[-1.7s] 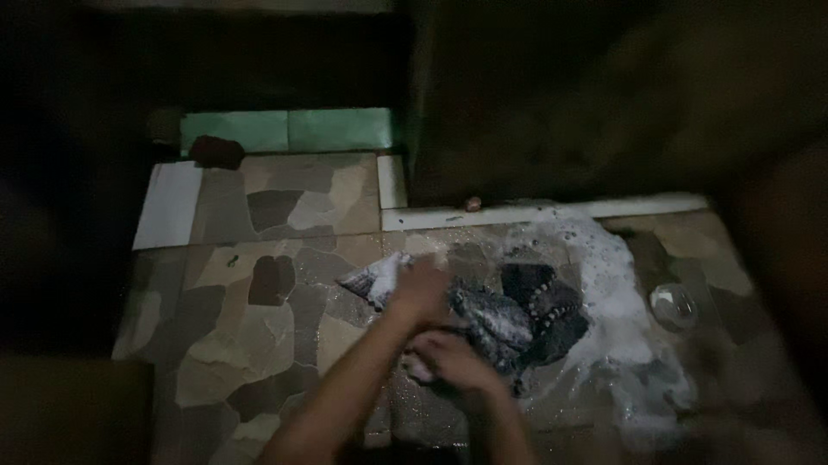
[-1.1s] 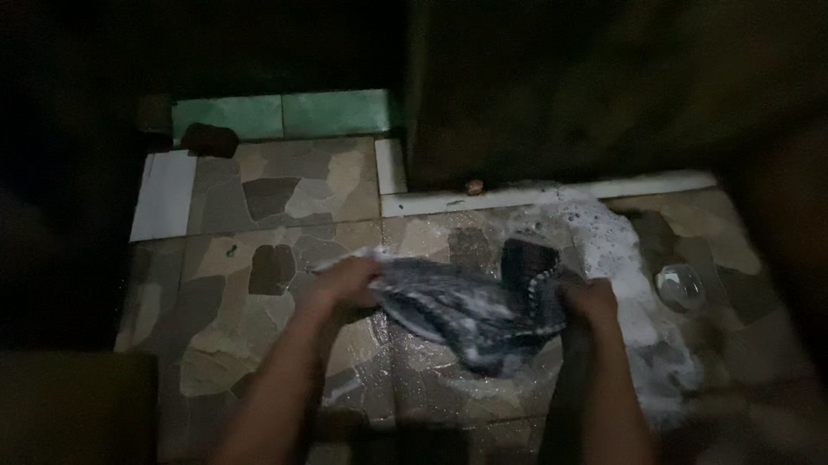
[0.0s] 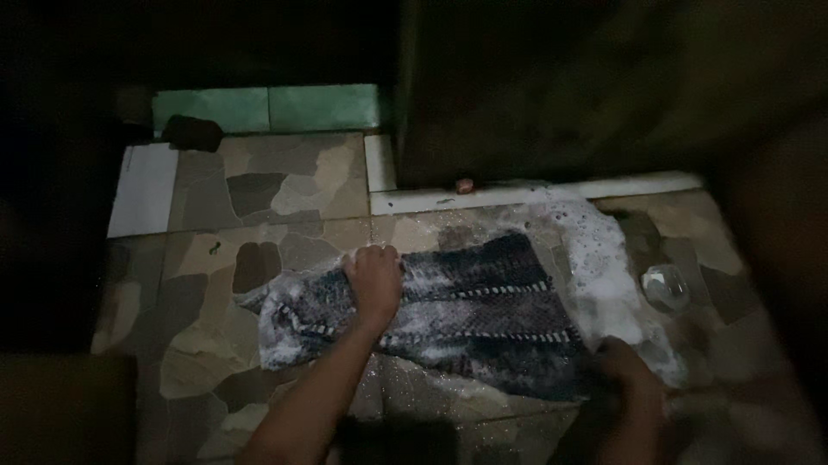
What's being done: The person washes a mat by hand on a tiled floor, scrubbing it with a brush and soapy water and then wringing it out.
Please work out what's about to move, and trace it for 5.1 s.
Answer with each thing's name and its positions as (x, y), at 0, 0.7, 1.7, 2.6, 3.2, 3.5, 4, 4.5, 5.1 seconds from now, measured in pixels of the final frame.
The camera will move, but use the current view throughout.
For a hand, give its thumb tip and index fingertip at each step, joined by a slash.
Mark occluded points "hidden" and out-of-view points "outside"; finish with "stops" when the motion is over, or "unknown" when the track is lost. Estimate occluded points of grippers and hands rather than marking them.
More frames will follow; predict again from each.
dark patterned woven mat: (427, 314) (418, 309) (423, 297) stops
brown scrub brush: hidden hidden hidden (521, 345) (519, 301) (545, 294) (554, 280) (546, 256) (498, 254)
left hand: (395, 268)/(392, 258) (421, 277)/(414, 255) (431, 360)/(443, 293) (421, 346)/(423, 338) (420, 348)/(413, 333) (429, 345)/(422, 324) (435, 324)/(409, 264) (430, 318)/(412, 292) (430, 321)/(408, 303)
right hand: (583, 364)/(592, 356) (522, 242)/(537, 237) (394, 405)/(397, 392) (508, 344)/(525, 350) (500, 293)/(508, 295) (536, 286)/(539, 284) (537, 280)/(555, 254) (529, 260)/(537, 233) (485, 254)/(493, 247)

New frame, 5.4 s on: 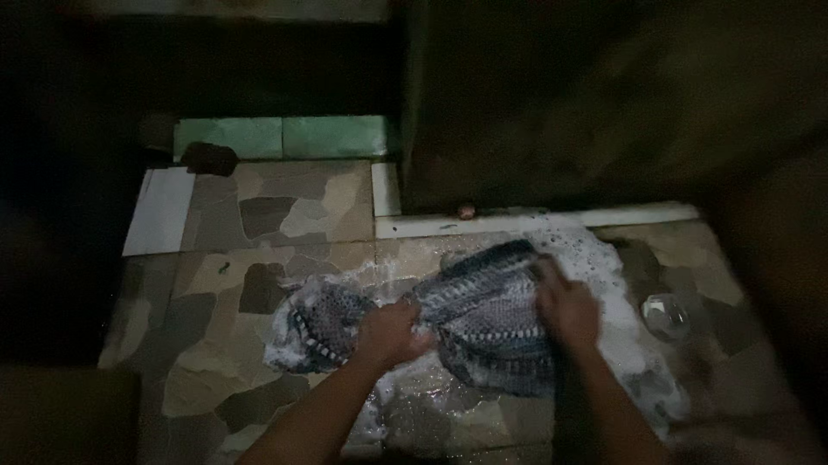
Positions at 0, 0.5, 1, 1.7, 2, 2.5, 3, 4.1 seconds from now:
dark patterned woven mat: (433, 316) (432, 317) (424, 312) (425, 314) (427, 311) (427, 311) (427, 318) (408, 293)
brown scrub brush: (550, 280) (514, 270) (483, 272) (550, 251) (506, 283) (510, 284) (600, 319) (581, 320)
left hand: (432, 341)/(413, 322) (436, 343)/(415, 323) (433, 339)/(414, 323) (428, 334)/(411, 320) (432, 333)/(418, 314) (428, 333)/(413, 320) (430, 336)/(412, 315) (416, 281)/(408, 244)
right hand: (533, 291)/(539, 281) (503, 262)/(504, 276) (475, 284)/(487, 283) (539, 261)/(544, 242) (509, 296)/(514, 284) (510, 294)/(508, 273) (580, 316)/(607, 300) (419, 314)/(434, 261)

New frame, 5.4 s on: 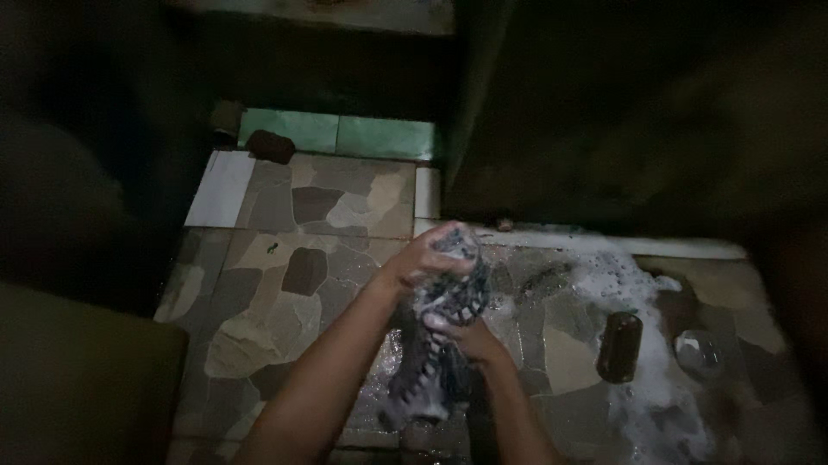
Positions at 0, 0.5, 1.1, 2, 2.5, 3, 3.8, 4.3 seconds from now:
dark patterned woven mat: (442, 323) (458, 285) (456, 313) (469, 281) (536, 241) (497, 246) (487, 262) (468, 244)
left hand: (464, 264)/(475, 235) (464, 243)/(438, 226) (434, 253)/(479, 196) (492, 245)/(476, 236) (508, 338)/(489, 265) (495, 281)/(487, 248) (510, 322)/(497, 278) (499, 290)/(478, 258)
right hand: (430, 322)/(433, 305) (441, 298)/(464, 286) (461, 320)/(447, 294) (455, 286)/(476, 272) (554, 262)/(538, 241) (473, 264)/(488, 253) (500, 336)/(478, 316) (456, 291)/(462, 288)

